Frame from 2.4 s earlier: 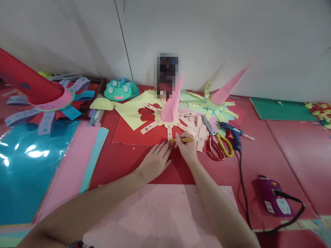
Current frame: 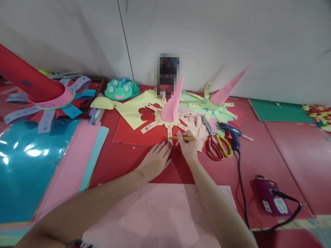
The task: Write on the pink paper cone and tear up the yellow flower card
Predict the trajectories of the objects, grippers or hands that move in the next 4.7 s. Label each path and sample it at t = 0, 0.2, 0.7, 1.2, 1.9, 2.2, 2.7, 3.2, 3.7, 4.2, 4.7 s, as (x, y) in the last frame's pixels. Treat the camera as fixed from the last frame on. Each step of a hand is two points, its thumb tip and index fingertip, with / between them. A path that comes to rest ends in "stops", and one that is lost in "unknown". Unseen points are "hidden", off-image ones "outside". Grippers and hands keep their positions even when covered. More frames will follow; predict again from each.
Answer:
yellow marker pen: (188, 138) (187, 139) (189, 138) (187, 139) (189, 138) (188, 139) (188, 139) (188, 139) (200, 139) (204, 139) (206, 140)
left hand: (170, 157)/(172, 146) (170, 158)/(171, 146) (170, 158)/(172, 147) (170, 157)/(171, 146) (170, 157)/(171, 146) (170, 157)/(171, 146) (170, 157)/(171, 146) (170, 157)/(172, 146) (170, 157)/(171, 146) (170, 156)/(172, 147) (173, 150)/(177, 142)
right hand: (178, 131)/(181, 140) (177, 132)/(180, 140) (180, 131)/(183, 139) (177, 132)/(181, 140) (179, 131)/(183, 140) (177, 132)/(181, 139) (177, 132)/(181, 140) (178, 131)/(182, 140) (192, 129)/(191, 132) (205, 128)/(204, 124) (207, 130)/(205, 125)

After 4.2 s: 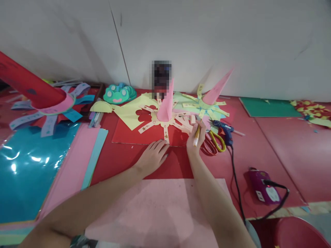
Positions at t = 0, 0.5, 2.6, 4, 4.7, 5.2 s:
yellow marker pen: (197, 135) (199, 136) (215, 136) (207, 133) (205, 133) (179, 140)
left hand: (167, 153)/(169, 145) (169, 147)/(172, 140) (163, 115)/(148, 89) unknown
right hand: (197, 125)/(196, 121) (199, 127)/(197, 123) (218, 125)/(215, 123) (207, 123)/(205, 120) (206, 123)/(204, 121) (174, 132)/(170, 128)

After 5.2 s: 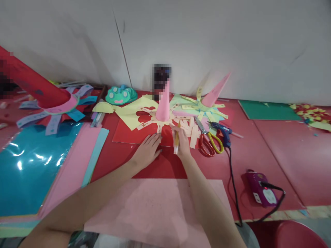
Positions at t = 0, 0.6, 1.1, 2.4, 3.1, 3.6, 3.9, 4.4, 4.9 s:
yellow marker pen: (177, 141) (176, 139) (169, 140) (175, 136) (171, 135) (171, 135) (171, 135) (181, 132) (173, 135)
left hand: (160, 148)/(162, 137) (163, 151)/(164, 141) (163, 152)/(165, 143) (163, 140)/(163, 130) (163, 153)/(164, 144) (164, 146)/(165, 137) (164, 154)/(165, 143) (164, 155)/(165, 143) (156, 134)/(155, 129)
right hand: (173, 133)/(169, 129) (173, 133)/(171, 132) (166, 137)/(162, 131) (171, 130)/(168, 127) (169, 130)/(167, 129) (168, 130)/(167, 129) (168, 130)/(166, 129) (179, 127)/(177, 126) (170, 131)/(168, 130)

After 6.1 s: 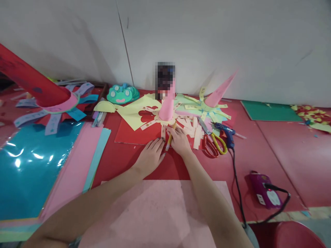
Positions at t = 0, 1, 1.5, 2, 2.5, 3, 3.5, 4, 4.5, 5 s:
yellow marker pen: (170, 139) (177, 137) (180, 138) (175, 137) (195, 133) (182, 135) (172, 137) (176, 137) (176, 138) (179, 137)
left hand: (164, 152)/(164, 142) (163, 153)/(166, 143) (163, 154)/(166, 144) (161, 151)/(164, 141) (153, 134)/(153, 124) (163, 139)/(164, 129) (164, 151)/(164, 141) (164, 155)/(163, 143) (164, 155)/(165, 144) (164, 156)/(166, 147)
right hand: (170, 133)/(165, 127) (171, 129)/(169, 125) (172, 128)/(168, 128) (168, 129)/(165, 127) (196, 123)/(195, 121) (180, 125)/(178, 122) (167, 130)/(164, 128) (170, 129)/(168, 123) (167, 130)/(163, 130) (167, 130)/(172, 137)

